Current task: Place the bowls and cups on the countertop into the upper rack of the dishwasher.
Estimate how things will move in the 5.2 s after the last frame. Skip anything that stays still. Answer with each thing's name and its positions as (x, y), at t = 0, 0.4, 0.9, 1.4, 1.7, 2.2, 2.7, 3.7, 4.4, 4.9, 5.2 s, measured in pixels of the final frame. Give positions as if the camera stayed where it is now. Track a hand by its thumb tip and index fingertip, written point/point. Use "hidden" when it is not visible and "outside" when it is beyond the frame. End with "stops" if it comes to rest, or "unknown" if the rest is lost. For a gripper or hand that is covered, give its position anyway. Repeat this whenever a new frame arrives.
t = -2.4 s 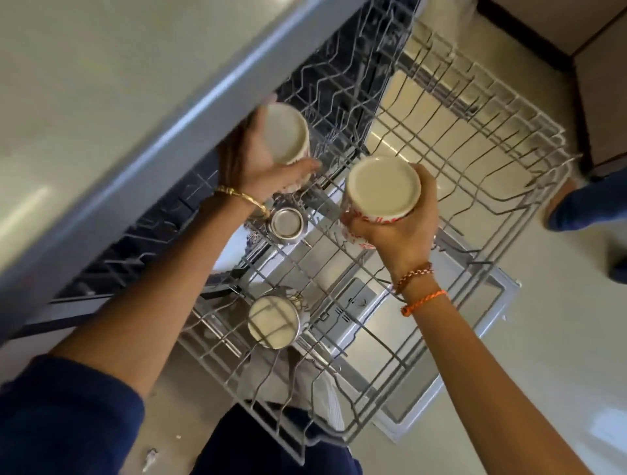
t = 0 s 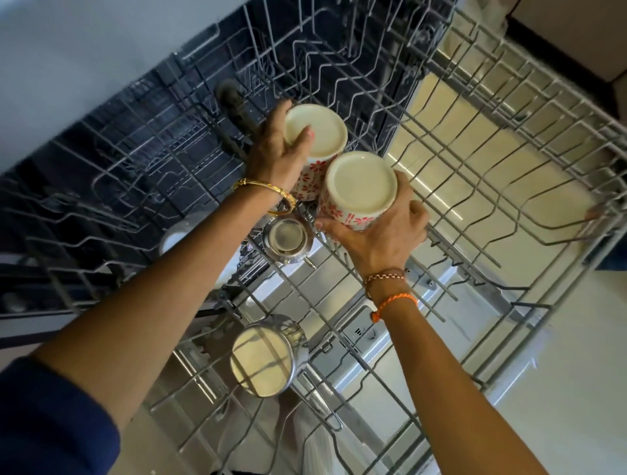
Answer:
small steel measuring cup with wire handle: hidden hidden hidden hidden hidden hidden hidden hidden (624, 138) (392, 247) (383, 251)
left hand: (309, 125)/(287, 94) (305, 122)/(274, 85) unknown

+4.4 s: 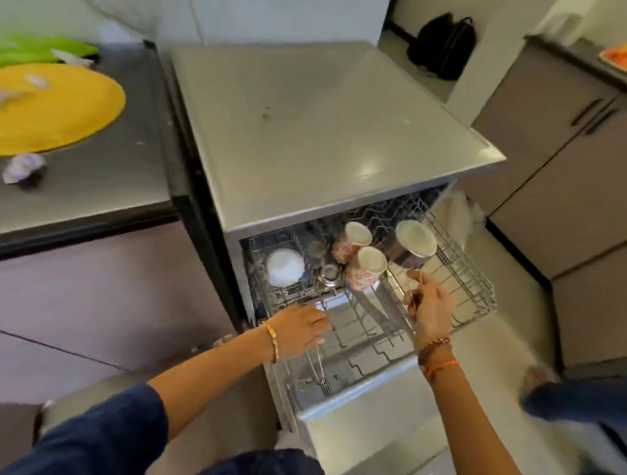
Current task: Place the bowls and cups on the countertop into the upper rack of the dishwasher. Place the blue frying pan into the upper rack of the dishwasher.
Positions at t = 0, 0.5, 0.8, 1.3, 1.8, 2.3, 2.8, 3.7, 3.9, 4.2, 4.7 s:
small steel measuring cup with wire handle: (410, 244) (377, 298) (371, 304) (370, 306) (380, 299) hidden hidden hidden hidden hidden hidden
left hand: (325, 335)/(329, 323) (302, 342)/(283, 343) (298, 337)/(290, 336) (297, 331)/(289, 335) (304, 353)/(289, 349) (70, 271)/(79, 270) outside unknown
right hand: (422, 284)/(407, 273) (397, 324)/(387, 316) (388, 326)/(382, 322) (378, 322)/(380, 317) (382, 311)/(383, 310) (129, 195)/(117, 186) outside outside unknown

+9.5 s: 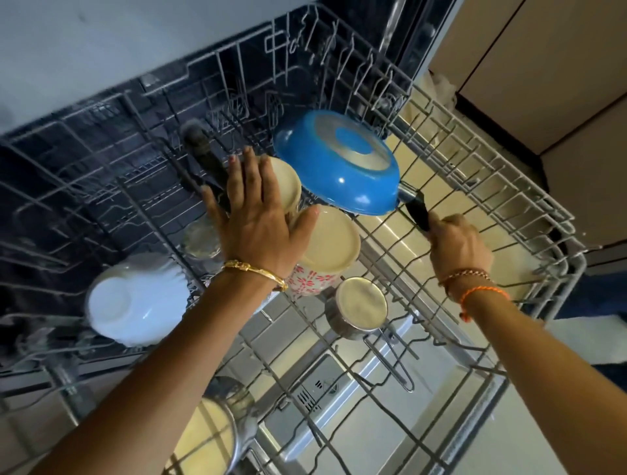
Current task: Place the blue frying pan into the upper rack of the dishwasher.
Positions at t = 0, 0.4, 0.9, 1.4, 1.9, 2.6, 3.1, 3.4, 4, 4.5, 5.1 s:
upper dishwasher rack: (299, 274) (299, 274) (299, 274) (299, 274) (299, 274) (299, 274) (299, 274) (223, 177) (181, 131) (183, 133) (225, 164)
lower dishwasher rack: hidden hidden hidden hidden (291, 287) (291, 287) (291, 287) (291, 287) (291, 287) (291, 287) (253, 239)
left hand: (317, 205)/(262, 150) (306, 215)/(253, 155) (302, 213)/(253, 162) (447, 395)/(350, 349) (447, 433)/(387, 422) (461, 435)/(381, 439) (376, 344)/(321, 302) (303, 253)/(231, 230) (253, 187)/(191, 180) (248, 196)/(193, 174) (268, 266)/(235, 227)
right hand: (434, 232)/(432, 207) (383, 244)/(418, 214) (421, 298)/(418, 283) (499, 423)/(468, 350) (471, 400)/(471, 378) (453, 395)/(431, 353) (394, 312)/(387, 293) (334, 240)/(321, 214) (287, 181)/(282, 154) (282, 175)/(287, 121) (284, 258)/(262, 222)

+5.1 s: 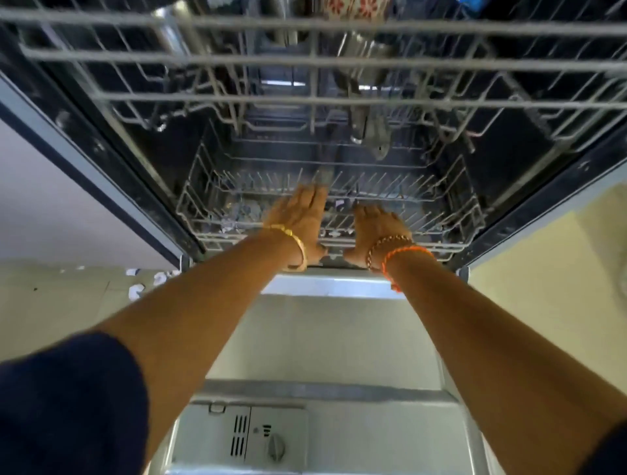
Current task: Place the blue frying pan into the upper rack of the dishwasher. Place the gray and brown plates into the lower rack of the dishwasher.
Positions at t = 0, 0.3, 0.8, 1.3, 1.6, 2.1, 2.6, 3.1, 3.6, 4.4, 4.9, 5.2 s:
lower dishwasher rack: (328, 201) (330, 223) (326, 297) (330, 396) (332, 433) outside stops
left hand: (321, 242)/(321, 173) (312, 297)/(321, 241) (304, 471)/(315, 425) outside outside outside unknown
right hand: (345, 250)/(352, 196) (359, 292)/(359, 241) outside/(369, 417) outside outside outside unknown

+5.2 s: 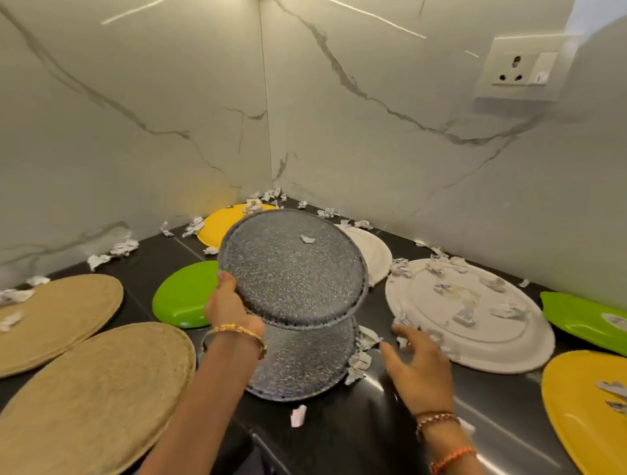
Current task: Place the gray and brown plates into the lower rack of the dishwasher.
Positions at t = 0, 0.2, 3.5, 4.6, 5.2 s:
gray speckled plate: (293, 268) (268, 277) hidden hidden hidden
left hand: (225, 267)/(238, 265) (199, 277)/(212, 279) unknown
right hand: (379, 344)/(389, 325) (349, 329)/(367, 314) unknown

